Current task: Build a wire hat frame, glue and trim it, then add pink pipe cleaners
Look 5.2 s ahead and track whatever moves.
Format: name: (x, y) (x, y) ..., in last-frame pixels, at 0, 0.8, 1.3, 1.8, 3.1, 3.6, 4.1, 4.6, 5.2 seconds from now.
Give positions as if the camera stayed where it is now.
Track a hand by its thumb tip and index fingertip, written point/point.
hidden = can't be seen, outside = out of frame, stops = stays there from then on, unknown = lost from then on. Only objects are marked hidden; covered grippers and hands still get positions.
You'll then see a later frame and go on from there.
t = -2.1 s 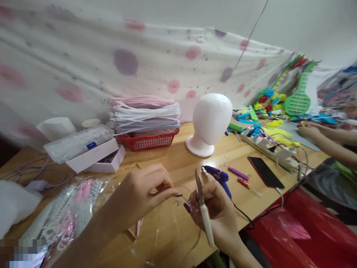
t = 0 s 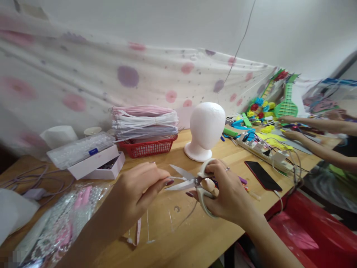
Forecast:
white-handled scissors: (198, 182) (197, 182) (189, 176) (187, 175) (198, 171) (199, 186) (202, 184) stops
wire hat frame: (167, 207) (164, 219) (155, 221) (154, 220) (157, 209) (162, 211) (171, 213) (173, 213) (175, 215)
left hand: (167, 180)/(170, 184) (163, 170)/(160, 183) (154, 161)/(152, 174) (151, 160)/(149, 173) (149, 156)/(147, 170) (157, 174)/(156, 190) (167, 175)/(168, 190) (165, 173)/(164, 189) (164, 170)/(165, 191)
right hand: (192, 188)/(204, 179) (189, 188)/(204, 183) (184, 182)/(197, 178) (182, 182)/(197, 179) (186, 172)/(201, 174) (193, 194)/(206, 181) (200, 187)/(208, 181) (201, 184)/(213, 184) (202, 188)/(210, 180)

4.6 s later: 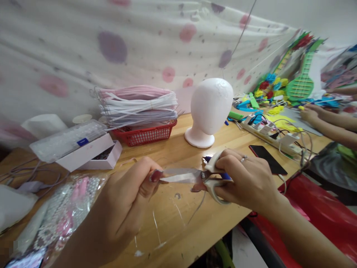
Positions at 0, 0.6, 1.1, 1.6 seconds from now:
white-handled scissors: (205, 177) (205, 175) (211, 170) (211, 163)
wire hat frame: (170, 212) (173, 214) (179, 206) (168, 185)
left hand: (158, 168)/(160, 185) (157, 164)/(161, 187) (150, 166)/(169, 170) (142, 147)/(147, 145)
right hand: (204, 175)/(218, 175) (204, 179)/(215, 171) (197, 178)/(213, 177) (193, 170)/(204, 170)

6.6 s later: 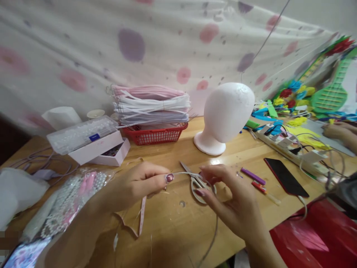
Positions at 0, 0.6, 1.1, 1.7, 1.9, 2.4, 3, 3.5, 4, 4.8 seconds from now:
wire hat frame: (176, 208) (175, 214) (175, 209) (164, 199) (169, 190) (284, 25) (232, 91) (232, 94) (232, 95) (239, 94)
left hand: (175, 175)/(154, 193) (176, 168)/(159, 196) (181, 198)/(161, 204) (149, 148)/(138, 170) (148, 148)/(143, 169) (236, 25)/(232, 37) (214, 88)/(210, 88) (214, 93)/(211, 96) (217, 90)/(212, 90) (220, 93)/(219, 95)
right hand: (203, 181)/(203, 174) (200, 182)/(204, 190) (197, 183)/(201, 190) (202, 182)/(198, 187) (217, 183)/(202, 185) outside/(320, 58) (254, 89)/(251, 94) (252, 95)/(249, 99) (250, 94)/(244, 101) (268, 106)/(259, 100)

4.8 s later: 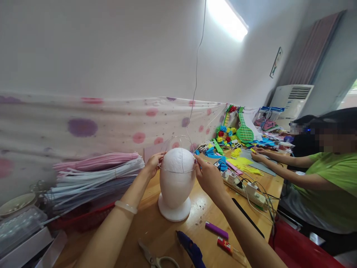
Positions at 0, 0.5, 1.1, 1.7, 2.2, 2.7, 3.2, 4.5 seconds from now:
white foam mannequin head: (177, 182) (177, 182) (177, 182) (177, 182) (174, 190) (174, 189) (178, 182) (178, 182)
left hand: (167, 152)/(168, 152) (160, 151)/(160, 151) (161, 146)/(162, 147) (171, 148)/(173, 149) (160, 146)/(164, 150) (159, 152)/(159, 153) (155, 154)/(160, 149) (161, 158)/(159, 155)
right hand: (197, 164)/(192, 157) (201, 161)/(195, 170) (198, 146)/(189, 150) (194, 163)/(191, 156) (191, 172)/(197, 163) (186, 174)/(191, 163) (188, 167)/(190, 152) (189, 161)/(185, 157)

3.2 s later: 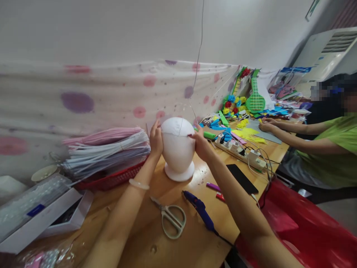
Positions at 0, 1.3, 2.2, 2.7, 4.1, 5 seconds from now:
left hand: (157, 127)/(162, 121) (163, 130)/(161, 128) (163, 133)/(161, 130) (172, 132)/(163, 127) unknown
right hand: (190, 136)/(193, 123) (192, 131)/(188, 128) (195, 128)/(191, 125) unknown

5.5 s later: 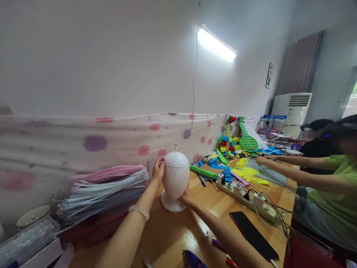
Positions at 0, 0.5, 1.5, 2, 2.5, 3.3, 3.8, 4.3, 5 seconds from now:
wire hat frame: (175, 155) (170, 136) (89, 245) (90, 256) outside (98, 251) (104, 241) (106, 249) (98, 258)
white foam mannequin head: (177, 171) (177, 161) outside outside outside stops
left hand: (165, 158)/(164, 156) (155, 138)/(156, 138) (66, 192)/(90, 203) unknown

